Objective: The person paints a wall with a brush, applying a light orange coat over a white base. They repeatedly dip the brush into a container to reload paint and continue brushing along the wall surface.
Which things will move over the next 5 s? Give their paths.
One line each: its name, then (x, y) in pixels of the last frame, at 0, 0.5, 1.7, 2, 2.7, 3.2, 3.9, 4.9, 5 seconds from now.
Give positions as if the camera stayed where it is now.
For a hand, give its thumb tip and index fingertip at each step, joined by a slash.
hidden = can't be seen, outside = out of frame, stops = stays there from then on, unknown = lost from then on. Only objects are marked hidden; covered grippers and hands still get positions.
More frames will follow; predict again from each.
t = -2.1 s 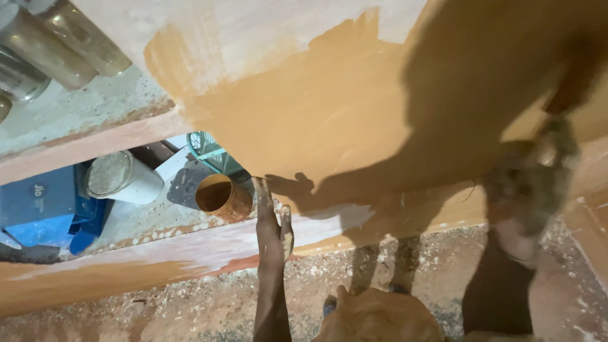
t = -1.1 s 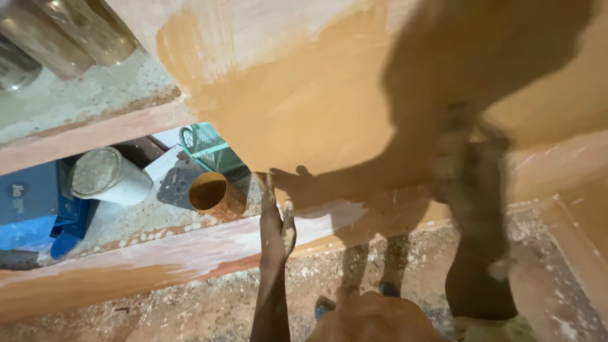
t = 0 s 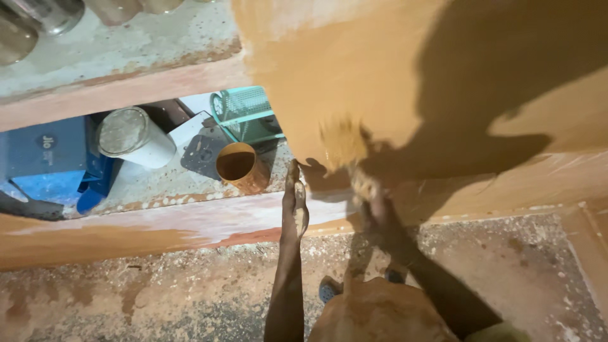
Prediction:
wide paintbrush: (349, 157) (333, 182) (411, 149) (392, 159) (463, 153) (439, 203) (363, 203) (363, 185) (332, 204)
left hand: (299, 184)/(294, 162) (291, 186)/(291, 163) (301, 173)/(309, 157) (301, 174)/(304, 158) (309, 178)/(298, 156) (338, 188)/(325, 170) (340, 199)/(326, 177) (293, 210)/(276, 190) (275, 216)/(258, 197)
right hand: (360, 196)/(358, 179) (352, 209)/(348, 193) (412, 195)/(405, 175) (393, 181)/(391, 167) (475, 197)/(469, 168) (447, 227)/(448, 209) (396, 229)/(394, 219) (376, 224)/(375, 210) (359, 238)/(358, 221)

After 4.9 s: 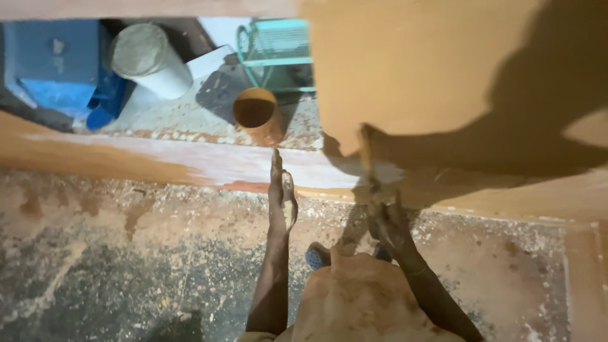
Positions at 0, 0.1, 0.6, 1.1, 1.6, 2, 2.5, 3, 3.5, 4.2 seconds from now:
wide paintbrush: (369, 166) (333, 179) (305, 146) (264, 108) (274, 121) (168, 113) (127, 116) (133, 116) (79, 125) (30, 133)
orange paint container: (258, 116) (258, 116) (258, 116) (258, 116) (269, 117) (175, 112) (113, 110) (99, 100) stops
left hand: (289, 176)/(277, 153) (270, 179)/(258, 157) (224, 180)/(207, 157) (241, 133)/(229, 115) (255, 117)/(254, 105) (164, 115)/(171, 105) (119, 112)/(122, 106) (123, 161)/(122, 147) outside outside
right hand: (372, 209)/(375, 195) (352, 219)/(355, 201) (326, 180)/(325, 152) (296, 133)/(286, 117) (280, 125)/(281, 120) (176, 120)/(171, 109) (138, 125)/(135, 120) (145, 139)/(149, 129) (85, 157)/(87, 144) (24, 159)/(34, 150)

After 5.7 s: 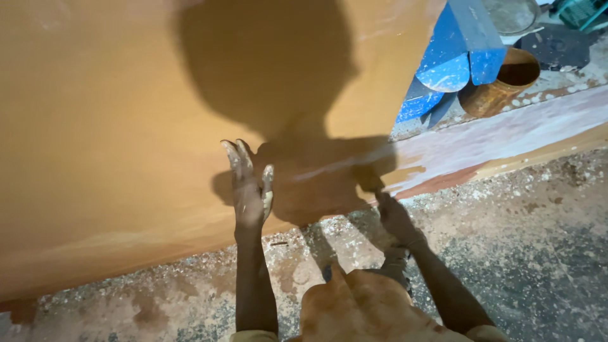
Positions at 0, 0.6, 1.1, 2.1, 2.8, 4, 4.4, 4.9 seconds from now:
wide paintbrush: (372, 185) (376, 138) (351, 167) (322, 176) (313, 190) (375, 179) (419, 134) (406, 177)
left hand: (270, 165)/(237, 140) (269, 165)/(241, 139) (270, 165)/(239, 138) (294, 185)/(272, 163) (292, 183)/(272, 162) unknown
right hand: (381, 202)/(376, 188) (386, 172)/(385, 159) (362, 188)/(361, 178) (334, 196)/(331, 184) (330, 211)/(326, 196) (376, 198)/(381, 189) (421, 176)/(427, 163) (401, 198)/(403, 190)

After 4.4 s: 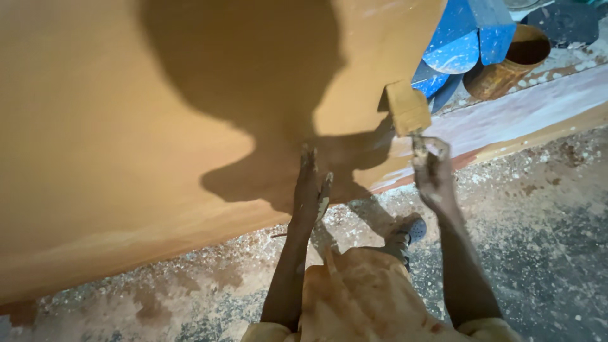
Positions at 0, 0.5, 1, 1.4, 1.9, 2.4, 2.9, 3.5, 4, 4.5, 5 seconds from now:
wide paintbrush: (411, 120) (401, 164) (357, 167) (418, 172) (535, 41) (559, 55) (582, 69) (465, 129) (442, 147) (490, 124) (410, 157)
right hand: (415, 162)/(421, 149) (396, 185)/(397, 177) (368, 200)/(368, 183) (409, 203)/(417, 188) (555, 76)/(557, 51) (504, 65)/(497, 60) (605, 107)/(594, 94) (486, 149)/(480, 137) (448, 159)/(442, 153) (498, 149)/(493, 138) (421, 178)/(415, 174)

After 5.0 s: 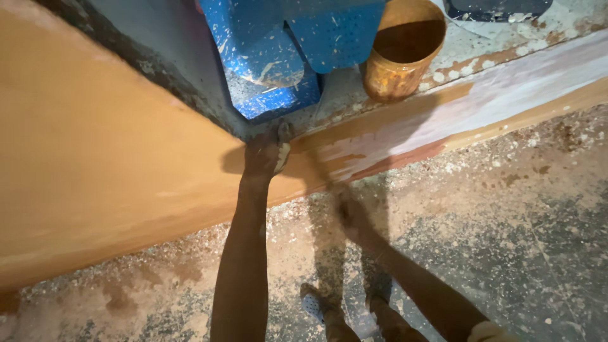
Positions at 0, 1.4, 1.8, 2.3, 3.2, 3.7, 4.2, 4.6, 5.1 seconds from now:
wide paintbrush: (323, 173) (382, 153) (386, 153) (401, 139) (407, 151) (315, 191) (455, 133) (344, 171) (449, 129)
left hand: (284, 128)/(285, 125) (293, 122)/(289, 118) (297, 119)/(288, 138) (300, 128)/(298, 99) (294, 135)/(297, 105) (297, 136)/(295, 110) (294, 139)/(292, 118) (292, 131)/(294, 117) (287, 131)/(291, 125)
right hand: (332, 199)/(329, 192) (388, 181)/(389, 168) (380, 177)/(381, 173) (408, 169)/(410, 158) (406, 178)/(411, 166) (335, 202)/(333, 190) (438, 166)/(447, 155) (362, 193)/(361, 177) (445, 174)/(454, 157)

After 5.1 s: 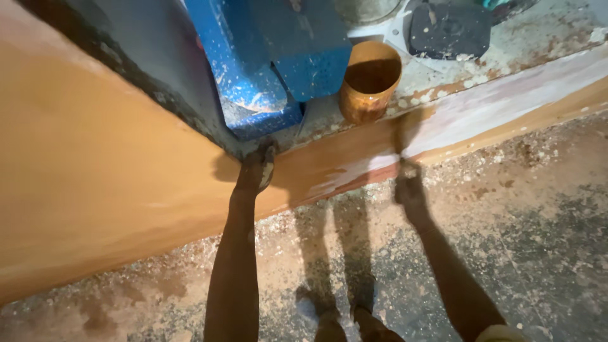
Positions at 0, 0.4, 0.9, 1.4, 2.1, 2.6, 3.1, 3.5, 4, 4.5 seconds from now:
wide paintbrush: (399, 144) (413, 102) (436, 99) (459, 96) (550, 97) (425, 141) (492, 111) (383, 159) (483, 124) (423, 147)
left hand: (271, 150)/(274, 146) (275, 150)/(280, 142) (273, 158)/(274, 143) (355, 164)/(341, 141) (351, 156)/(329, 126) (344, 154)/(333, 128) (348, 154)/(336, 125) (345, 153)/(337, 124) (354, 159)/(342, 123) (356, 156)/(344, 121)
right hand: (398, 180)/(404, 166) (435, 147)/(439, 146) (373, 78)/(376, 71) (503, 119)/(478, 112) (541, 129)/(542, 122) (440, 159)/(436, 153) (492, 138)/(495, 126) (407, 175)/(402, 168) (494, 139)/(497, 135) (433, 164)/(435, 156)

